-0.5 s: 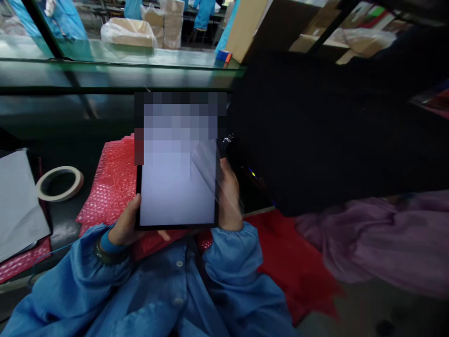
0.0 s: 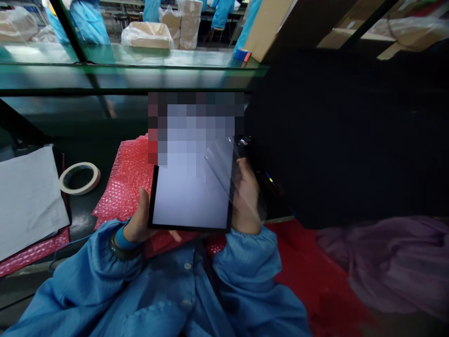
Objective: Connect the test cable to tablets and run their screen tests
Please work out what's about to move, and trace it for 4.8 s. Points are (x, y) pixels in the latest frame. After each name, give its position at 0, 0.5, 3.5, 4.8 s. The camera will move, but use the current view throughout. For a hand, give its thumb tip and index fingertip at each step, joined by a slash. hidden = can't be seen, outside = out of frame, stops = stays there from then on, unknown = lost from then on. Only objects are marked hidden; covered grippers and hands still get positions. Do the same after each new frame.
tablet screen panel: (194, 168) (189, 165) (181, 161) (177, 158)
left hand: (143, 190)/(186, 200) (153, 185)/(177, 193) (157, 190)/(171, 203) (170, 203)/(169, 189)
right hand: (242, 157)/(235, 160) (236, 154)/(233, 157) (254, 158)/(228, 158) (172, 268)/(167, 254)

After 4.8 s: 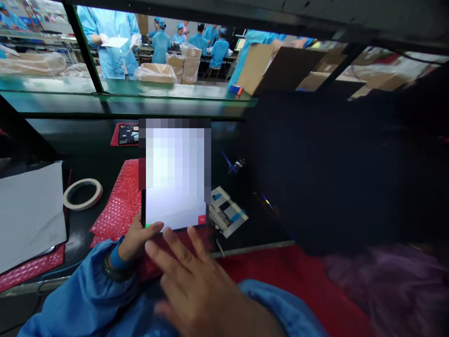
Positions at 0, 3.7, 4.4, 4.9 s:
tablet screen panel: (175, 178) (170, 180) (165, 177) (177, 180)
left hand: (167, 220)/(166, 207) (130, 204)/(165, 203) (133, 197)/(155, 196) (141, 209)/(169, 209)
right hand: (164, 288)/(161, 274) (222, 234)/(216, 216) (204, 207)/(202, 199) unknown

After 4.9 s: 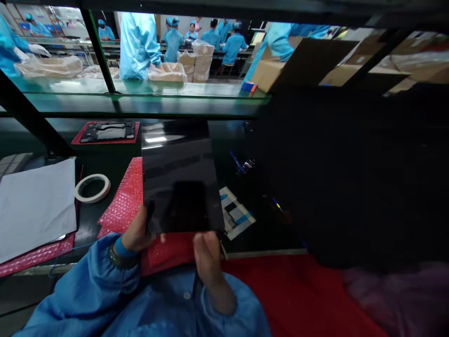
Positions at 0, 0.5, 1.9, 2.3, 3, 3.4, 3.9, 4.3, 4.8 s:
tablet screen panel: (181, 178) hidden (170, 200) stops
blue pen: (236, 162) (236, 162) (236, 162) (237, 161) (252, 188) (220, 217) (232, 181) (243, 166) (243, 166)
left hand: (143, 204)/(172, 206) (159, 225)/(164, 212) (182, 194)/(186, 190) (177, 190)/(178, 174) (175, 192)/(178, 185) (176, 193)/(178, 185) (176, 193)/(178, 185) (176, 193)/(179, 185) (148, 168)/(146, 158)

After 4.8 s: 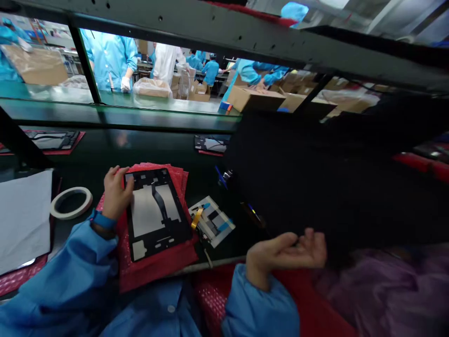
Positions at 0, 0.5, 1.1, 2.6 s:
tablet screen panel: (157, 212) (157, 212) (154, 213) (118, 149)
red bubble-wrap sleeve: (158, 232) (156, 231) (154, 229) (114, 154)
right hand: (284, 234)/(314, 234) (237, 262)/(252, 260) (173, 250)/(170, 239) (237, 237)/(247, 224)

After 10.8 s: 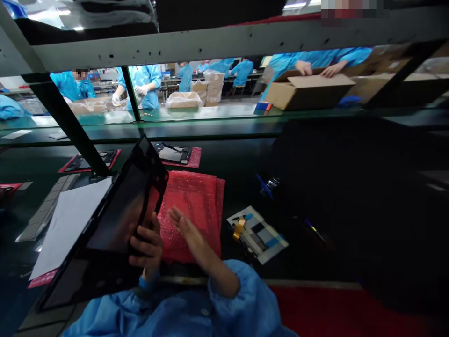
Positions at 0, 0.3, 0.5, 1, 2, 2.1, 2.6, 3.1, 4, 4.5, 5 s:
tablet screen panel: (112, 229) (155, 214) (183, 217) (189, 213) stops
orange flex test cable: (239, 227) (239, 227) (239, 227) (243, 229) (234, 222) (233, 223) (226, 220) (224, 220) (223, 222) stops
right hand: (180, 217)/(168, 207) (193, 208)/(187, 208) (210, 199)/(202, 200) (253, 208)/(248, 203) (238, 207)/(224, 212) (234, 208)/(224, 213) (227, 214)/(224, 216) (224, 218)/(222, 221) stops

